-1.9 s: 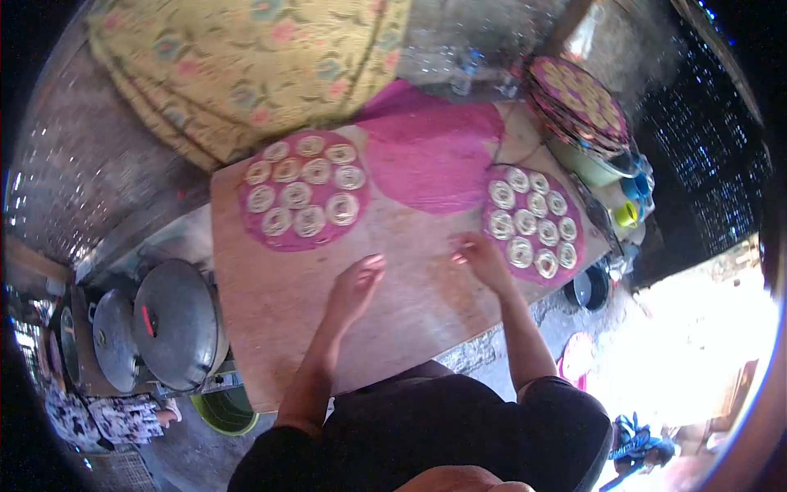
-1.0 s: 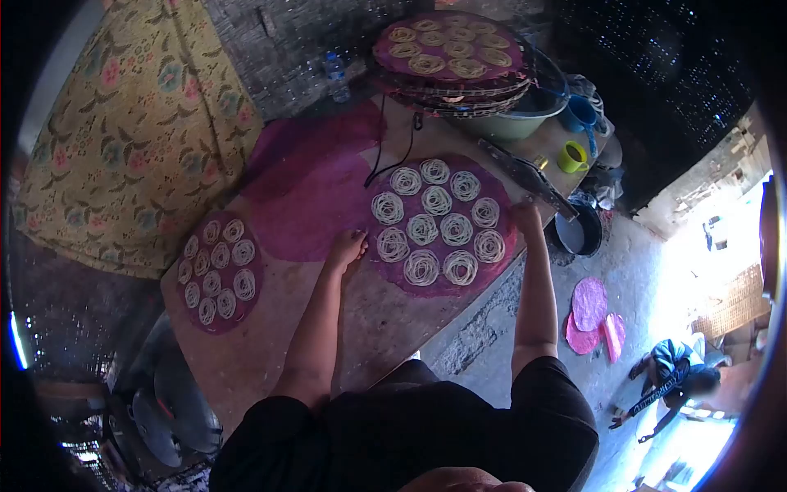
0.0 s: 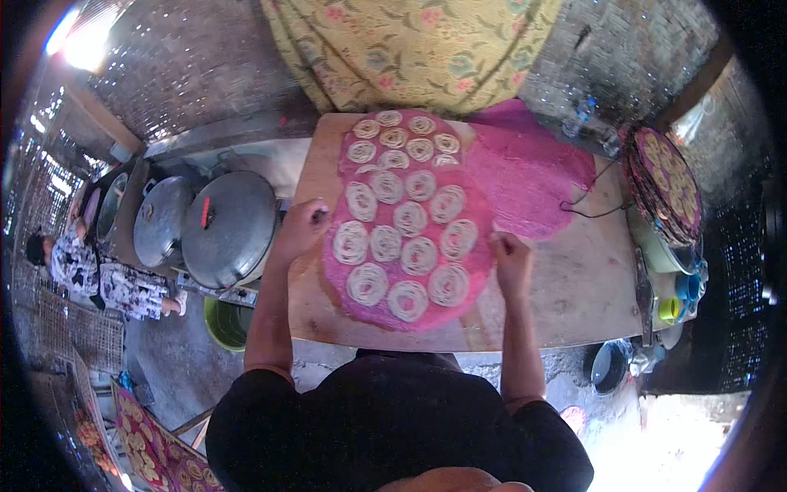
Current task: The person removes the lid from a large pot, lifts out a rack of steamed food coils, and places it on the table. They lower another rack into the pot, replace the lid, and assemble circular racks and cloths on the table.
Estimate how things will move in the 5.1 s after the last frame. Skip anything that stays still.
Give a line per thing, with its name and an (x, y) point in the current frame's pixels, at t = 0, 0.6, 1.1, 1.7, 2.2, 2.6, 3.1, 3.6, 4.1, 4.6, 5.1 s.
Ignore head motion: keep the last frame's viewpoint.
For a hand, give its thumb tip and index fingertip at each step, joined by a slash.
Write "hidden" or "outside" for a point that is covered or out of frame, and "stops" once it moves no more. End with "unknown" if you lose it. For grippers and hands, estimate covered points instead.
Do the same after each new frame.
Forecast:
pink mesh cloth with white raw coils: (408, 244) (357, 239) stops
empty round pink mesh cloth: (529, 184) (529, 184) (524, 184) (536, 217) (550, 272) stops
pink mesh cloth with yellow steamed coils: (668, 176) (668, 176) (668, 176) (668, 176) (668, 176) (668, 176) (668, 176) (668, 176) (678, 184) (680, 190) (631, 246)
round woven bamboo rack: (644, 184) (644, 184) (644, 184) (644, 184) (644, 184) (644, 184) (644, 184) (644, 184) (662, 223) (669, 232) (628, 299)
steamer rack with string handles and pink cloth of coils: (637, 197) (637, 197) (637, 197) (637, 197) (637, 197) (637, 197) (660, 233) (664, 235) (668, 236) (673, 250) (639, 315)
left hand: (332, 218)/(327, 215) (278, 231)/(273, 219) (499, 268)/(511, 236) (565, 266)/(562, 263) (585, 326)/(583, 318) (630, 240)/(630, 252) (619, 156)/(620, 158) (640, 108)/(638, 110) (671, 101)/(661, 101) (705, 82)/(695, 90) (697, 164)/(667, 157)
right hand: (494, 240)/(495, 238) (476, 264)/(479, 261) (532, 349)/(532, 347) (646, 342)/(645, 341) (630, 307)/(627, 305) (711, 277)/(697, 265) (723, 243)/(720, 242) (717, 238)/(714, 237) (720, 209)/(718, 213) (751, 166)/(750, 169) (707, 169)/(710, 179)

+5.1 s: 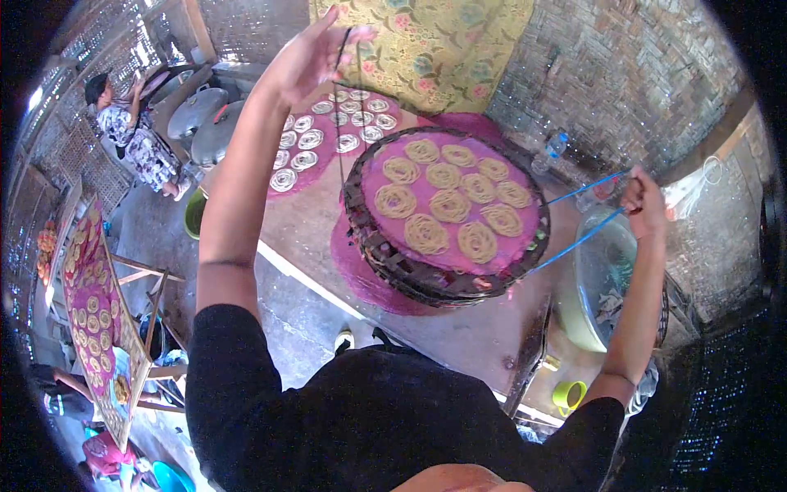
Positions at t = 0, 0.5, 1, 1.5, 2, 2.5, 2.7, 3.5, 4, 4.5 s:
pink mesh cloth with yellow steamed coils: (449, 203) (408, 215) (416, 216) (417, 216) (395, 251) (276, 320) (106, 355) (89, 322) stops
round woven bamboo rack: (430, 271) (402, 286) (405, 288) (411, 289) (394, 274) (289, 340) (140, 396) (250, 308) (649, 277) (629, 293)
steamer rack with string handles and pink cloth of coils: (430, 293) (402, 297) (401, 300) hidden hidden hidden hidden hidden hidden hidden
left hand: (338, 13)/(372, 37) (224, 148)/(245, 147) (309, 220)/(302, 207) (332, 220)/(327, 211) (280, 283)/(274, 265) (205, 430)/(201, 411) outside (284, 480)/(286, 483) (267, 381)/(269, 379) (291, 360)/(287, 361)
right hand: (638, 168)/(642, 184) (589, 216)/(585, 225) (537, 255)/(545, 239) (493, 258)/(493, 266) (521, 292)/(520, 264) (410, 306)/(387, 281) (153, 326)/(137, 301) (357, 379)/(336, 347) (659, 342)/(662, 331) (645, 357)/(652, 370)

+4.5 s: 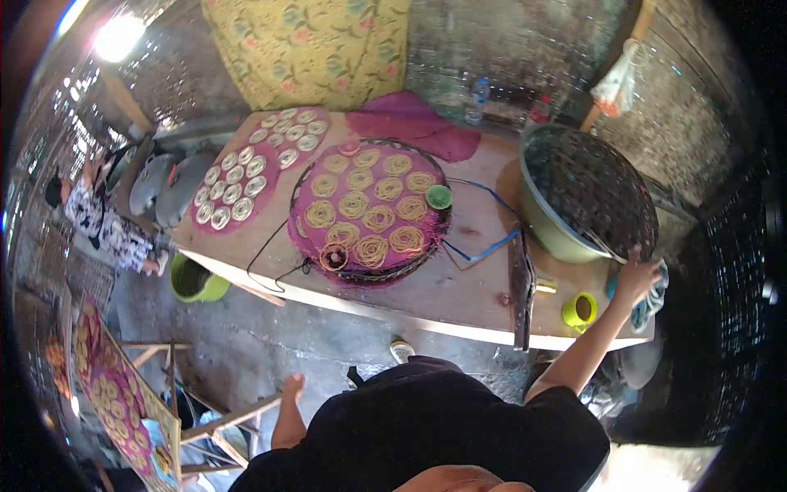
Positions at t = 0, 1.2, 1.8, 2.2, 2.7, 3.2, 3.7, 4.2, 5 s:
pink mesh cloth with yellow steamed coils: (366, 205) (366, 205) (366, 205) (366, 205) (366, 205) (366, 210) (372, 208) (312, 197) (108, 416)
small green plastic cup: (438, 197) (316, 265) (377, 129) (427, 143) (491, 165) stops
small orange plastic cup: (333, 257) (330, 280) hidden hidden hidden hidden hidden hidden hidden
small pink plastic cup: (349, 146) (349, 146) (370, 128) hidden hidden hidden hidden hidden hidden
left hand: (304, 374)/(302, 377) (304, 390)/(307, 392) (328, 419)/(331, 421) (318, 407)/(318, 409) (265, 297)/(260, 293) (291, 239)/(287, 238) (290, 230)/(285, 226) (206, 247)/(202, 246) unknown
right hand: (635, 245)/(649, 255) (319, 272)/(302, 262) (370, 123)/(373, 117) (481, 155)/(489, 148) (446, 177)/(453, 178) (432, 162)/(438, 160) (429, 160)/(432, 156) (334, 112)/(327, 94) (76, 373)/(73, 366)

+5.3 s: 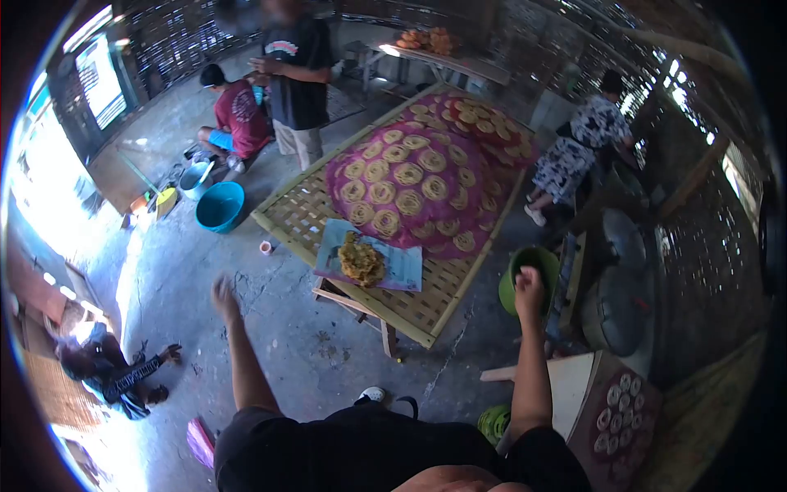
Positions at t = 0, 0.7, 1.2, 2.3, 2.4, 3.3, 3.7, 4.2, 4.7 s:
left hand: (229, 286)/(228, 283) (445, 368)/(441, 367) (444, 485)/(440, 479) (458, 474)/(451, 470) (450, 470)/(444, 466) outside outside outside outside
right hand: (521, 279)/(524, 273) outside outside outside outside unknown

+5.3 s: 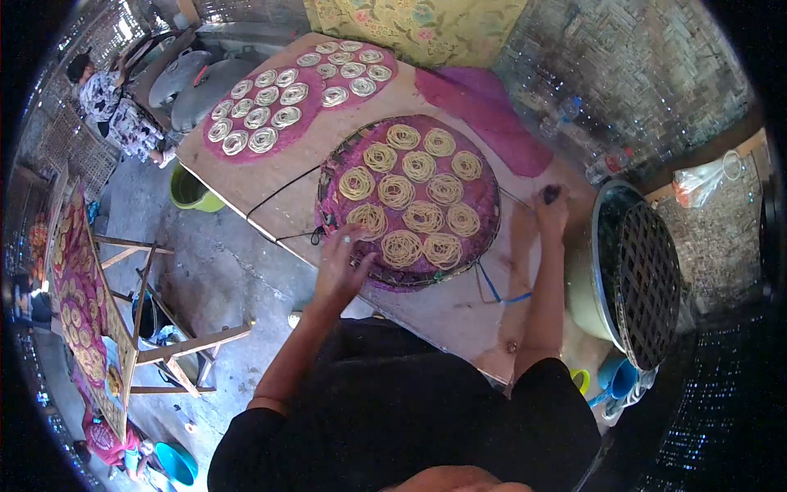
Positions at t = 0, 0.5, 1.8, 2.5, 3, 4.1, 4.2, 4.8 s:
pink mesh cloth with yellow steamed coils: (409, 194) (409, 194) (413, 196) (419, 188) (156, 230) (84, 319) stops
round woven bamboo rack: (406, 278) (406, 278) (406, 278) (406, 278) (406, 278) (406, 278) (406, 278) (400, 200)
small purple plastic cup: (551, 194) (534, 179) (533, 185) stops
left hand: (375, 260)/(364, 230) (326, 226)/(319, 216) (335, 201)/(331, 200) (333, 188)/(330, 186) (90, 287)/(92, 283) (88, 298)/(88, 293) (107, 276)/(107, 271) (238, 265)/(235, 256)
right hand: (533, 192)/(555, 180) (524, 178)/(541, 164) (481, 182)/(487, 179) (479, 145)/(479, 140) (112, 177)/(115, 155) (198, 226)/(201, 210) (270, 198)/(279, 184) (441, 211)/(444, 182)

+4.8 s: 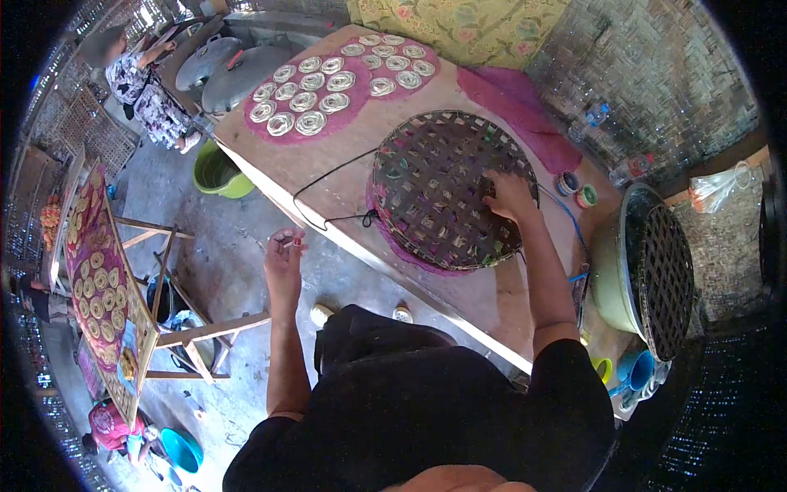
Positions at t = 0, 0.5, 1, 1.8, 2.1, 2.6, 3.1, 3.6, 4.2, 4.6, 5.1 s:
round woven bamboo rack: (453, 188) (604, 173) (662, 271) stops
small light green plastic cup: hidden (490, 251) (490, 251) (431, 185) (499, 203) (493, 241) (521, 156) (462, 119) (402, 139) (574, 157) (576, 176)
small green plastic cup: hidden (488, 137) (488, 137) (488, 137) (488, 137) (488, 137) (488, 137) (461, 124) hidden hidden hidden
small dark green plastic cup: hidden (392, 165) (392, 165) (392, 165) (392, 165) (392, 165) (392, 165) (392, 165) (400, 148) hidden hidden
left hand: (296, 241)/(292, 232) (337, 233)/(334, 227) (356, 199)/(351, 194) (369, 199)/(361, 195) (370, 199)/(362, 195) (439, 244)/(437, 228) (469, 271)/(469, 247) (385, 260)/(378, 243) (384, 216)/(374, 210) (386, 211)/(378, 206) (387, 203)/(379, 201)
right hand: (491, 201)/(493, 173) (643, 210)/(653, 191) (642, 248)/(651, 236) (436, 200)/(427, 184) (497, 222)/(486, 195) (494, 260)/(484, 231) (517, 170)/(519, 147) (458, 127)/(462, 112) (407, 131)/(405, 126) (563, 160)/(577, 145) (544, 187)/(546, 189)

